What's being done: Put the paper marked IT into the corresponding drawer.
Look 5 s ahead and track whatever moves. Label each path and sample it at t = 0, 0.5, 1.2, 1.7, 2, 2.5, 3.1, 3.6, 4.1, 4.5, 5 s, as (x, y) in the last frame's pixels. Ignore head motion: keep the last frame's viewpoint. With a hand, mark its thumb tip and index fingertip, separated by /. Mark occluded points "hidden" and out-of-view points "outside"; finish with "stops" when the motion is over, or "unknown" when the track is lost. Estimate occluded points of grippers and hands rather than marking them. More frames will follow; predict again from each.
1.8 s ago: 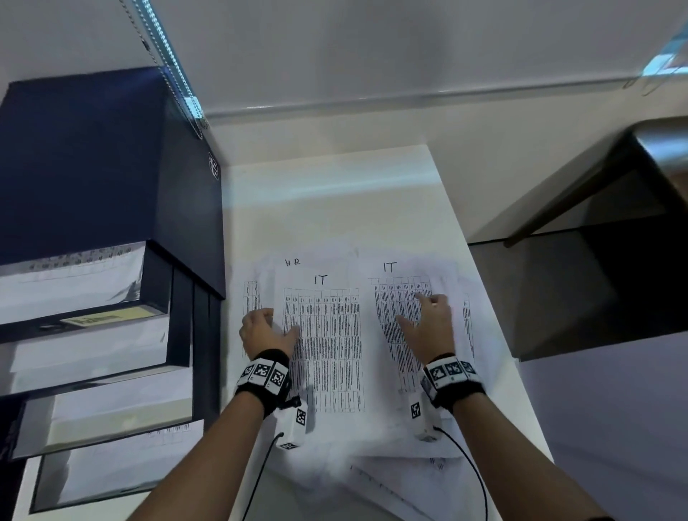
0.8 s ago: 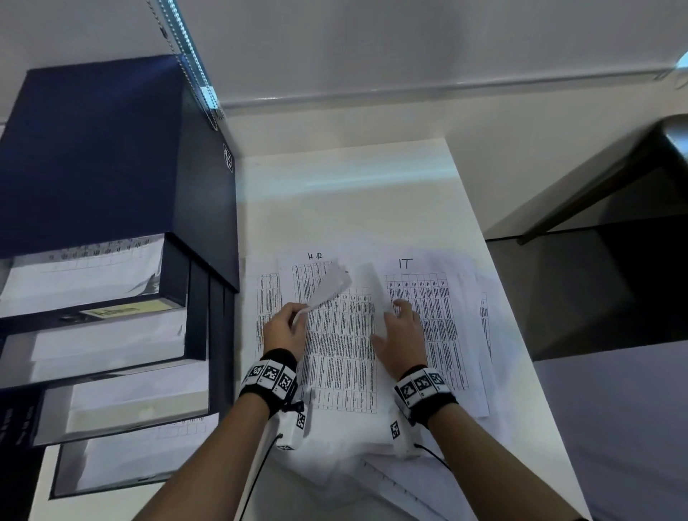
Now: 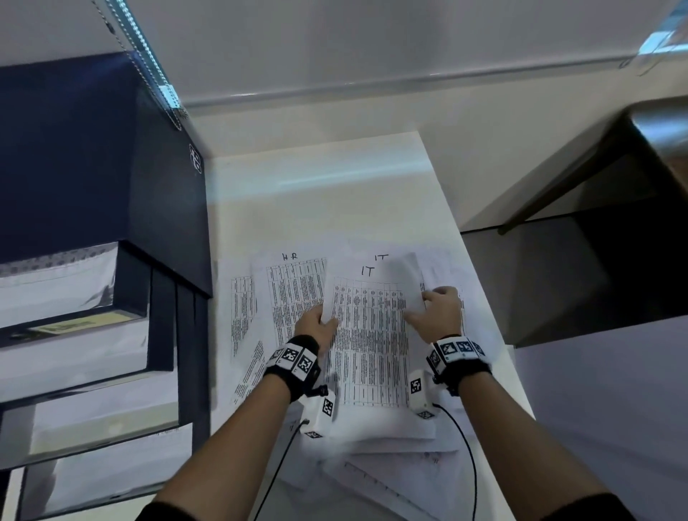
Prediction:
papers marked IT: (371, 344) (368, 339) (368, 354) (368, 351) (369, 345) (347, 199) (328, 277) (258, 336) outside outside (106, 497)
left hand: (337, 319)/(334, 313) (333, 315)/(330, 309) (328, 327)/(320, 318) (332, 323)/(322, 314) (334, 314)/(321, 310) (329, 261)/(308, 232) (260, 293)/(258, 277) (163, 365)/(167, 334) outside outside (38, 507)/(49, 480)
right hand: (404, 312)/(422, 299) (406, 303)/(417, 295) (421, 327)/(414, 290) (410, 327)/(424, 317) (418, 312)/(416, 305) (448, 233)/(518, 152) (372, 302)/(381, 308) (304, 363)/(311, 335) outside outside outside

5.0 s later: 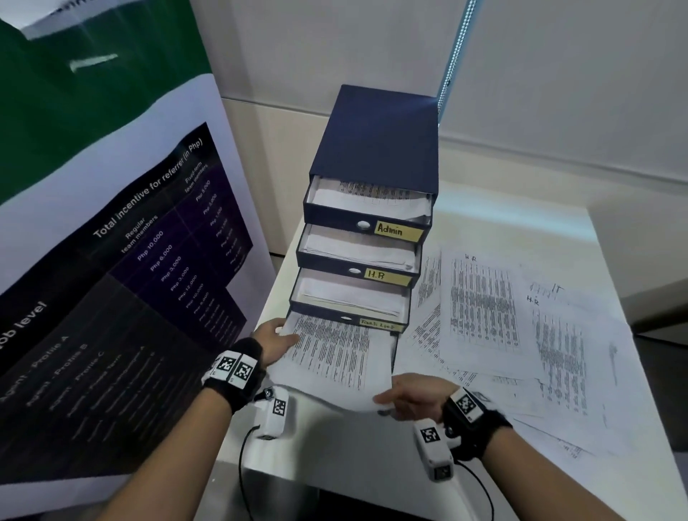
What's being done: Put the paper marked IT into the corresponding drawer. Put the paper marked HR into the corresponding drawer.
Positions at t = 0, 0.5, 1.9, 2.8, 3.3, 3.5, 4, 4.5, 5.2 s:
papers marked IT: (335, 354) (348, 340) (358, 335) stops
papers marked HR in black: (484, 312) (484, 312) (475, 330) (498, 383) (504, 385) (510, 373) (590, 292) (546, 285) (346, 299)
left hand: (302, 337)/(291, 330) (310, 348)/(307, 339) (457, 333)/(449, 323) (491, 329)/(484, 339) (495, 329)/(489, 337) (493, 321)/(489, 331) (582, 264)/(567, 253) (523, 251)/(505, 248) (302, 272)/(304, 272)
right hand: (368, 406)/(373, 401) (372, 346)/(394, 365) (510, 327)/(524, 329) (565, 359)/(597, 359) (565, 360)/(590, 350) (567, 344)/(612, 340) (604, 313)/(609, 307) (602, 304)/(613, 283) (404, 297)/(388, 285)

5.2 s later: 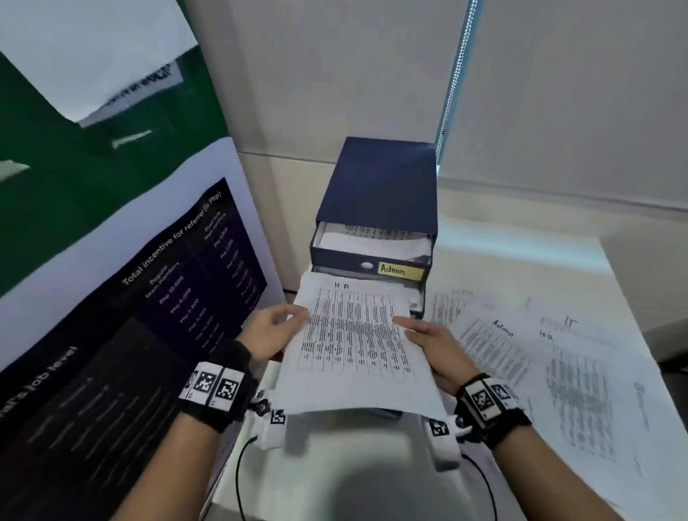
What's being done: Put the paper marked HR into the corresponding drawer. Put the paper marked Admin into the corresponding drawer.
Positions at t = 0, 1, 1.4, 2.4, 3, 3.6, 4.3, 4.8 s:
papers marked HR in black: (353, 338) (374, 294) (344, 284) (377, 290) stops
papers marked Admin: (495, 354) (495, 354) (475, 368) (507, 378) (578, 395) (510, 407) (544, 389) (570, 347)
left hand: (307, 314)/(310, 313) (349, 283)/(335, 276) (412, 289)/(406, 295) (487, 358)/(472, 348) (482, 372)/(467, 345) (483, 357)/(457, 343) (525, 370)/(476, 327) (537, 338)/(528, 319)
right hand: (407, 336)/(391, 324) (402, 296)/(401, 296) (502, 359)/(515, 383) (543, 383)/(574, 376) (625, 395)/(624, 395) (544, 397)/(567, 386) (595, 408)/(599, 395) (617, 354)/(620, 346)

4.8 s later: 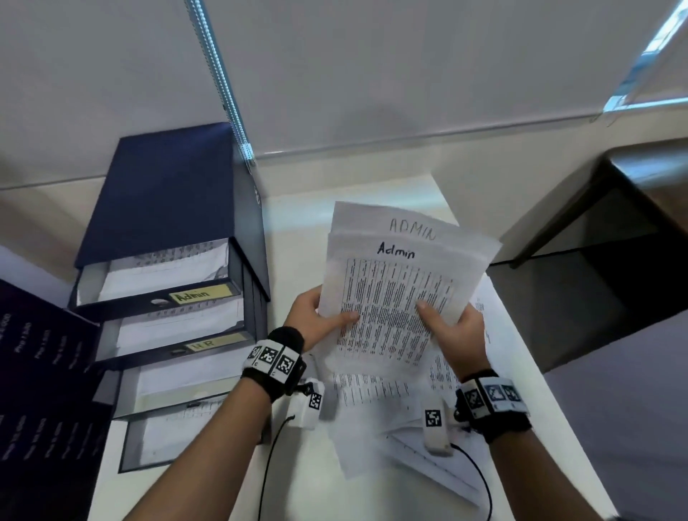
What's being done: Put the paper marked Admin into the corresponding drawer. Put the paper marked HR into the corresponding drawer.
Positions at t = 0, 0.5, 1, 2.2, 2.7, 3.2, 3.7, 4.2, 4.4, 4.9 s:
papers marked Admin: (396, 306) (315, 309) (132, 340) (186, 269) (164, 270) stops
papers with red HR heading: (371, 389) (371, 389) (371, 389) (371, 389) (362, 354) (362, 344) (423, 344) (378, 372) (375, 374) (379, 335)
left hand: (355, 316)/(347, 297) (262, 310)/(237, 341) (35, 346)/(41, 330) (133, 272)/(130, 269) (329, 345)/(328, 324) (315, 336)/(304, 328) (336, 341)/(327, 344) (353, 389)/(339, 376) (355, 386)/(339, 374) (348, 323)/(344, 338)
right hand: (422, 306)/(427, 294) (359, 318)/(369, 289) (195, 335)/(185, 317) (284, 235)/(282, 242) (387, 361)/(413, 342) (392, 346)/(399, 357) (456, 348)/(465, 358) (404, 376)/(420, 362) (399, 376)/(409, 361) (413, 337)/(425, 344)

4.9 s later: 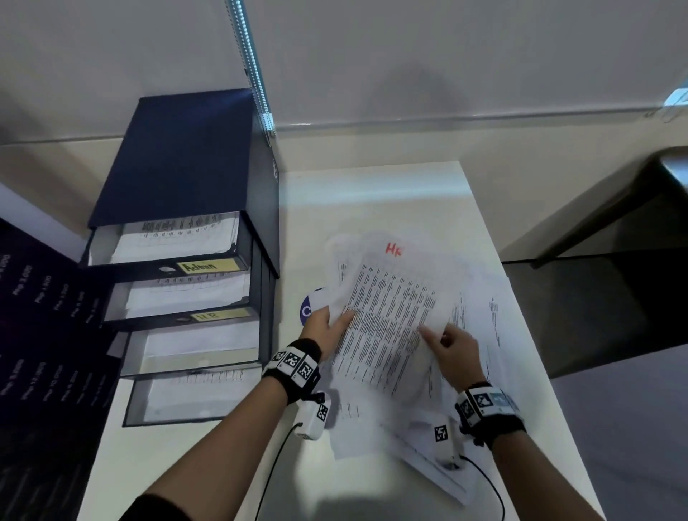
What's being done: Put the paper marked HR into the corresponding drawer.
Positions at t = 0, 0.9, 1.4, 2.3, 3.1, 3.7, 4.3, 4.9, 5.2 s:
papers with red HR heading: (385, 324) (166, 371) (94, 397) (113, 345) (159, 309) (190, 296) (184, 295) stops
sheet marked H.R: (444, 319) (444, 319) (444, 319) (444, 319) (444, 319) (444, 319) (398, 347) (401, 352) (406, 347)
left hand: (353, 310)/(348, 325) (126, 377)/(104, 312) (42, 418)/(66, 381) (33, 370)/(67, 331) (108, 309)/(102, 292) (179, 304)/(188, 306) (339, 347)/(334, 329) (380, 343)/(376, 321) (377, 338)/(368, 323)
right hand: (420, 331)/(431, 341) (238, 367)/(225, 340) (139, 380)/(148, 348) (177, 346)/(176, 314) (208, 307)/(211, 301) (232, 283)/(225, 276) (371, 362)/(375, 350) (428, 356)/(434, 354) (417, 348)/(421, 341)

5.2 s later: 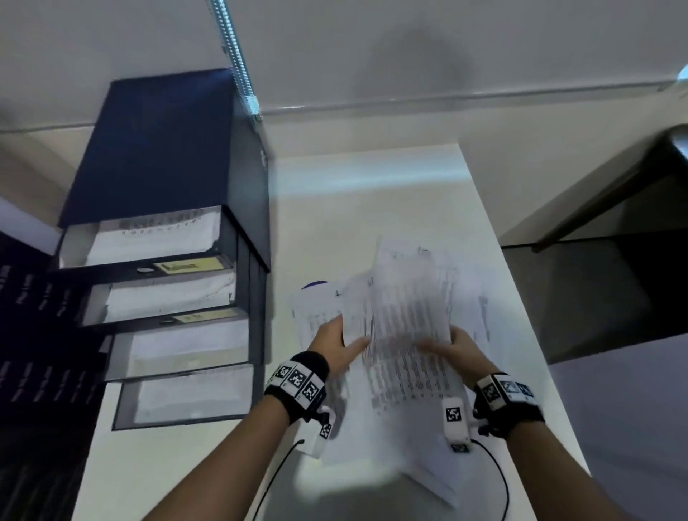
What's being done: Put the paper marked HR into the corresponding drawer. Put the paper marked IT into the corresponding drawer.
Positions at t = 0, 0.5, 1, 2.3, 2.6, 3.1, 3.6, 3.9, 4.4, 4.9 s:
sheet marked H.R: (403, 342) (189, 394) (137, 337) (167, 295) stops
papers marked IT, second set: (417, 260) (417, 260) (417, 260) (411, 307) (401, 305) (391, 355) (386, 364) (385, 375) (383, 398) (391, 391)
left hand: (373, 336)/(364, 320) (109, 356)/(116, 341) (52, 386)/(64, 367) (319, 312)/(333, 310) (366, 313)/(355, 307) (351, 360)/(347, 332) (349, 337)/(342, 314) (350, 331)/(344, 327) (343, 330)/(336, 347) (336, 320)/(325, 343)
right hand: (415, 346)/(419, 337) (234, 376)/(223, 343) (173, 336)/(191, 312) (427, 347)/(464, 330) (420, 341)/(442, 309) (424, 341)/(440, 326) (425, 363)/(429, 344) (414, 374)/(414, 375) (425, 366)/(431, 360) (426, 358)/(448, 365)

